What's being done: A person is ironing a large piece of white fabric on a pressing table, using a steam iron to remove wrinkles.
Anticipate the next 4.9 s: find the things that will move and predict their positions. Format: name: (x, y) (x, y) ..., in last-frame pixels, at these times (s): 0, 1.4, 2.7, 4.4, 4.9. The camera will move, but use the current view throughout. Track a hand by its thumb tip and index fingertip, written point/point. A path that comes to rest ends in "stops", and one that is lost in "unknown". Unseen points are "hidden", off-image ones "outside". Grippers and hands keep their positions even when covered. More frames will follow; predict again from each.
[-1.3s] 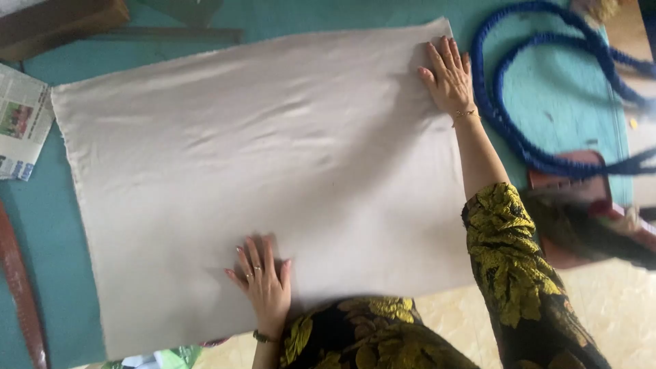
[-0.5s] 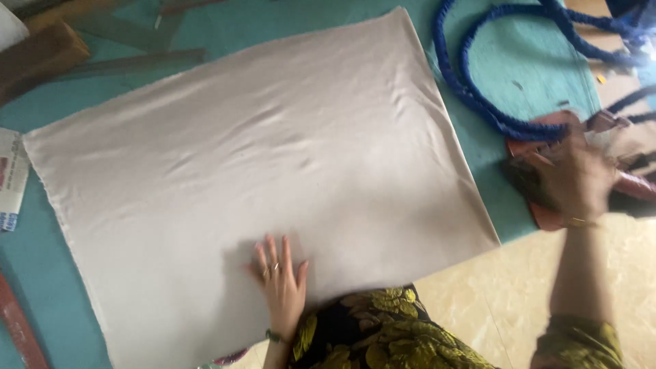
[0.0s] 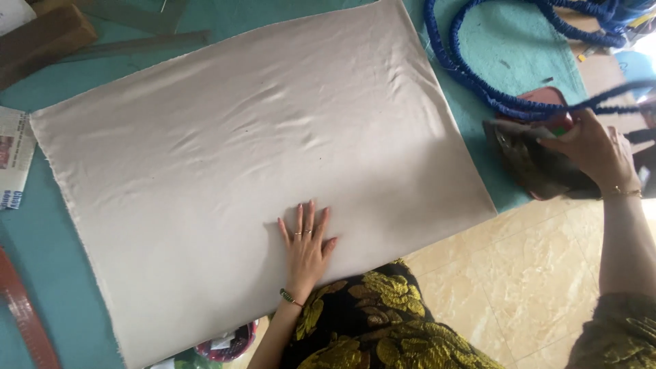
black steam iron with blue hose: (556, 159) (404, 55) (397, 33) (374, 24) (411, 124)
left hand: (339, 240)/(328, 208) (335, 214)/(320, 183) (345, 219)/(333, 187) (344, 214)/(329, 184) (341, 216)/(325, 186)
right hand: (541, 140)/(569, 123) (396, 6)/(417, 12) outside outside (392, 118)/(406, 102)

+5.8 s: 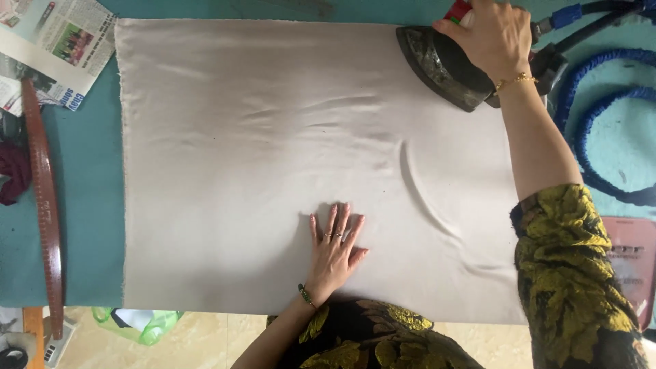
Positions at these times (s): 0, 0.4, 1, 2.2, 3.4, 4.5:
black steam iron with blue hose: (463, 66) (464, 60) (485, 171) hidden (489, 316) (492, 284)
left hand: (371, 248)/(362, 213) (369, 245)/(360, 213) (288, 241)/(268, 219) (251, 252)/(227, 234) (129, 251)/(127, 259) (134, 255)/(122, 258)
right hand: (439, 23)/outside (443, 13)/outside (461, 158)/(493, 144) unknown

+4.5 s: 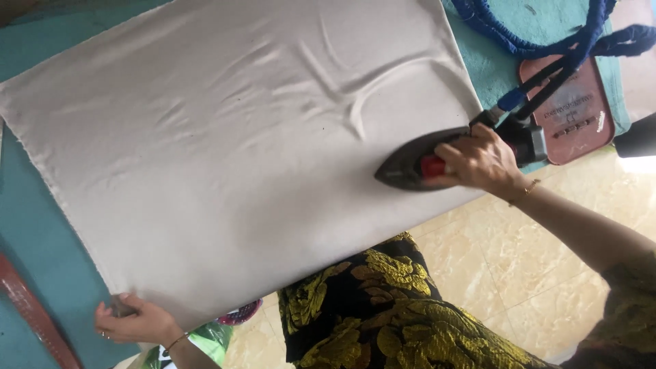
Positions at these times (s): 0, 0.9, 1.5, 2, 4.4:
black steam iron with blue hose: (443, 160) (398, 178) (295, 51) outside outside
left hand: (117, 298)/(107, 305) (206, 241)/(173, 230) (164, 232)/(131, 225) (153, 224)/(120, 220) (295, 192)/(270, 163)
right hand: (425, 180)/(445, 153) (378, 200)/(386, 166) (245, 9)/outside outside outside

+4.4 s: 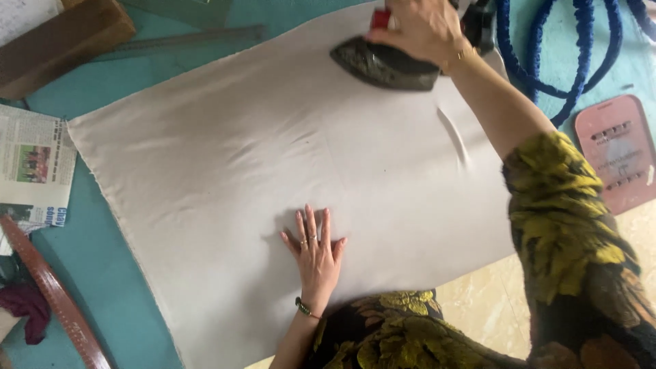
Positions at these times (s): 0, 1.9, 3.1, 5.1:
black steam iron with blue hose: (400, 56) (452, 121) (438, 100) (293, 98)
left hand: (346, 239)/(326, 211) (347, 251)/(319, 233) (362, 243)/(332, 228) unknown
right hand: (367, 48)/(401, 32) (421, 109)/(451, 92) (402, 82)/(431, 57) (245, 73)/(275, 53)

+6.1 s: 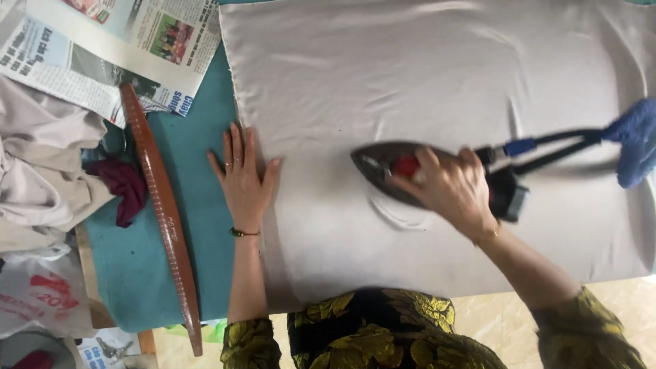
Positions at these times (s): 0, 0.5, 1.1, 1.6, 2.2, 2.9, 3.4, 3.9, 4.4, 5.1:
black steam iron with blue hose: (422, 176) (388, 45) (383, 26) (382, 187) (299, 129) (315, 216) (289, 123) (310, 175) (374, 170) (298, 63)
left hand: (280, 157)/(250, 129) (270, 147)/(241, 120) (250, 95)/(235, 67) (237, 90)/(229, 68) (201, 88)/(191, 75) (221, 189)/(212, 173) (290, 206)/(253, 188) (273, 206)/(236, 190) (276, 168)/(257, 141) (216, 26)/(215, 5)
right hand: (388, 181)/(417, 155) (346, 1)/outside outside (355, 192)/(383, 181) (264, 128)/(292, 103) (291, 246)/(306, 214) (253, 124)/(272, 99) (287, 198)/(294, 153) (356, 185)/(365, 154) (258, 49)/(290, 28)

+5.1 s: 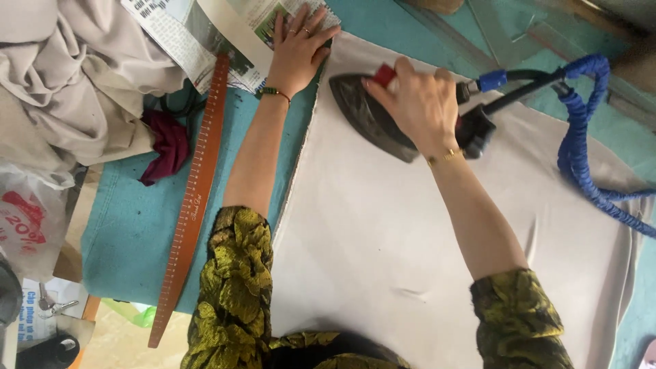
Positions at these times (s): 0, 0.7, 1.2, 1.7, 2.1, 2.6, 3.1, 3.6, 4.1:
black steam iron with blue hose: (395, 113) (390, 71) (389, 85) (379, 145) (386, 86) (385, 87) (392, 81) (430, 228) (476, 145)
left hand: (327, 42)/(337, 26) (308, 130)/(300, 96) (303, 90)/(297, 61) (298, 86)/(298, 62) (296, 85)/(297, 63) (295, 86)/(295, 64) (298, 84)/(298, 63) stops
right hand: (366, 84)/(403, 82) (364, 25)/(403, 28) (365, 46)/(399, 53) (350, 127)/(390, 123) (362, 42)/(398, 51) (361, 45)/(401, 48) (371, 34)/(406, 34) (405, 236)/(436, 215) (459, 123)/(497, 117)

